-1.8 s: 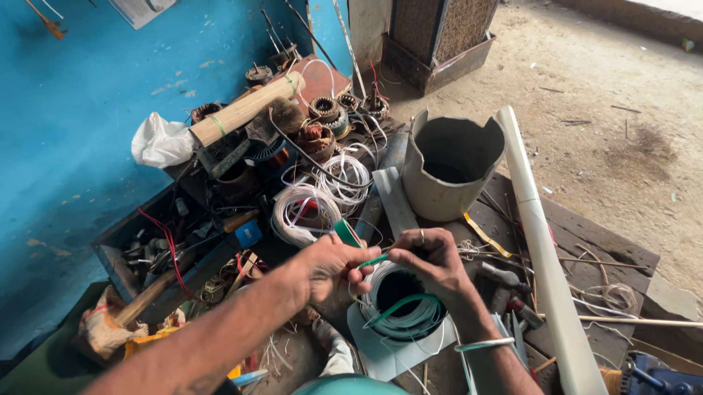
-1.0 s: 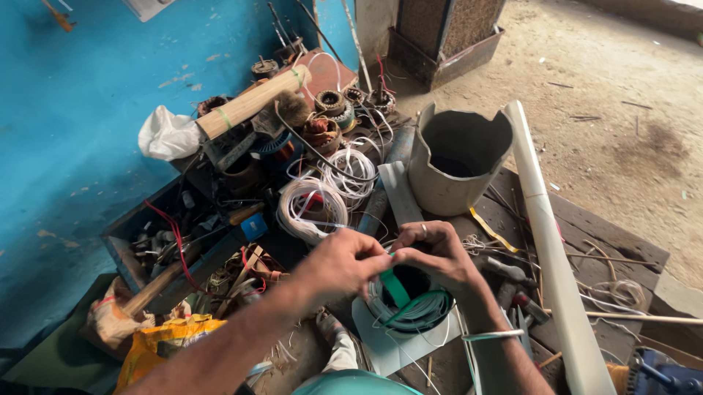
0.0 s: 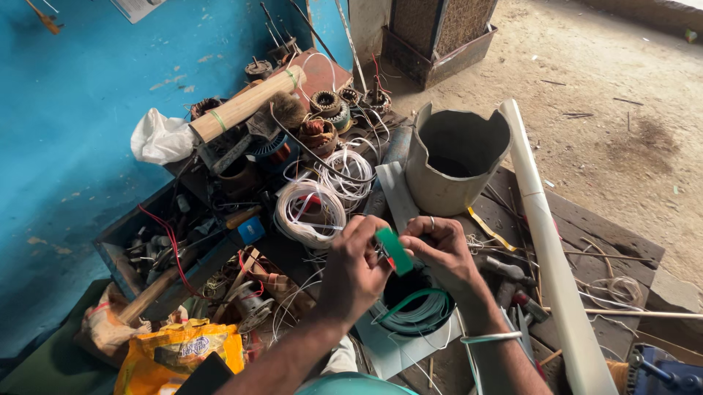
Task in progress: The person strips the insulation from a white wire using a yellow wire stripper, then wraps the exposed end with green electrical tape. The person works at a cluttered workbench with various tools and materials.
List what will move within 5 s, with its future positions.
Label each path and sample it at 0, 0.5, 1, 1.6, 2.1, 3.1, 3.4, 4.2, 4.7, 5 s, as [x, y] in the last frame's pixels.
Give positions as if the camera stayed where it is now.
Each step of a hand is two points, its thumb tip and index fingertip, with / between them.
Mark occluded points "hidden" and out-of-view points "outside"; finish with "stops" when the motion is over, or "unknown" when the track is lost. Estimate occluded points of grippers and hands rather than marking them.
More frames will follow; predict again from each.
green electrical tape roll: [393, 251] [373, 233] [382, 266] [389, 275] [385, 295] [365, 236] [384, 268] [410, 239] [430, 218] [421, 241]
white wire with green taped section: [402, 244] [394, 253] [389, 243] [379, 249] [377, 254] [384, 252] [384, 251] [399, 236] [388, 239] [381, 253]
left hand: [411, 252]/[392, 240] [392, 242]/[387, 252] [388, 250]/[382, 260] [372, 241]/[379, 263] [395, 275]/[375, 270] [377, 246]/[376, 254] [378, 250]/[379, 254] [382, 241]/[381, 259] [374, 239]/[383, 268] [387, 268]/[380, 258]
right hand: [402, 243]/[408, 249] [404, 246]/[413, 252] [399, 239]/[405, 245] [387, 238]/[386, 243] [383, 245]/[383, 247] [392, 246]/[390, 250] [390, 245]/[387, 247] [377, 262]/[386, 272] [407, 226]/[403, 221] [397, 248]/[402, 244]

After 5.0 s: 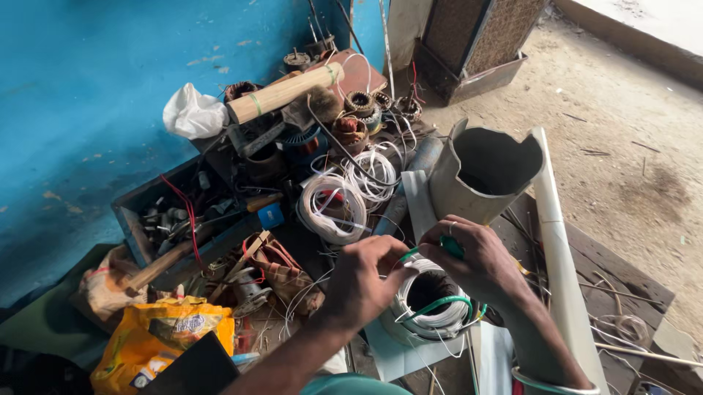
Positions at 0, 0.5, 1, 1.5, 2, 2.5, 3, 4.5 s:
green electrical tape roll: [451, 247] [457, 251] [455, 245] [472, 317] [483, 363] [487, 357] [491, 350] [491, 350]
white wire with green taped section: [410, 253] [415, 259] [417, 251] [426, 245] [442, 251] [425, 231] [440, 233] [429, 242]
left hand: [416, 269]/[408, 257] [417, 255]/[419, 274] [418, 258]/[409, 256] [391, 247]/[402, 251] [416, 279]/[425, 272] [397, 270]/[401, 265] [415, 243]/[418, 229] [404, 241]/[413, 232]
right hand: [426, 251]/[430, 248] [428, 256]/[432, 250] [427, 250]/[431, 246] [548, 282]/[520, 284] [484, 344]/[502, 336] [462, 338]/[458, 300] [486, 343]/[484, 321] [464, 265]/[460, 262]

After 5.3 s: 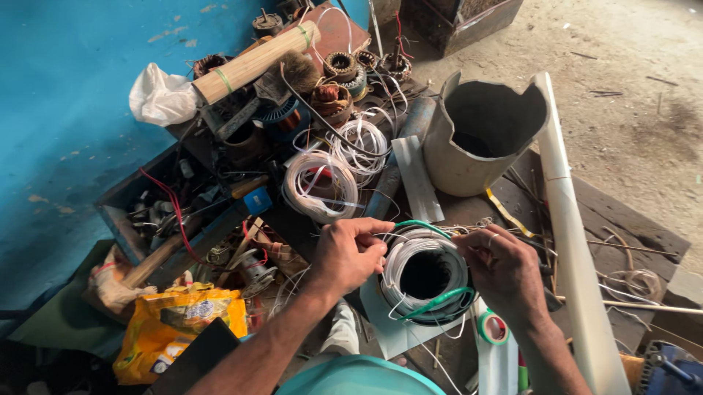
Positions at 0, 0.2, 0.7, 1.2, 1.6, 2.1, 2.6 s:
white wire with green taped section: [415, 224] [420, 223] [434, 226] [444, 232] [452, 242] [452, 236] [441, 234]
left hand: [381, 245]/[389, 223] [391, 237]/[395, 220] [410, 225]/[415, 220] [419, 229]/[430, 227] [423, 235]/[439, 235] [416, 235]/[439, 231] [420, 255]/[428, 230]
right hand: [461, 249]/[456, 240] [463, 252]/[464, 239] [465, 250]/[459, 236] [468, 243]/[470, 246] [472, 259]/[479, 257] [470, 251]/[470, 252] [464, 249]/[463, 235]

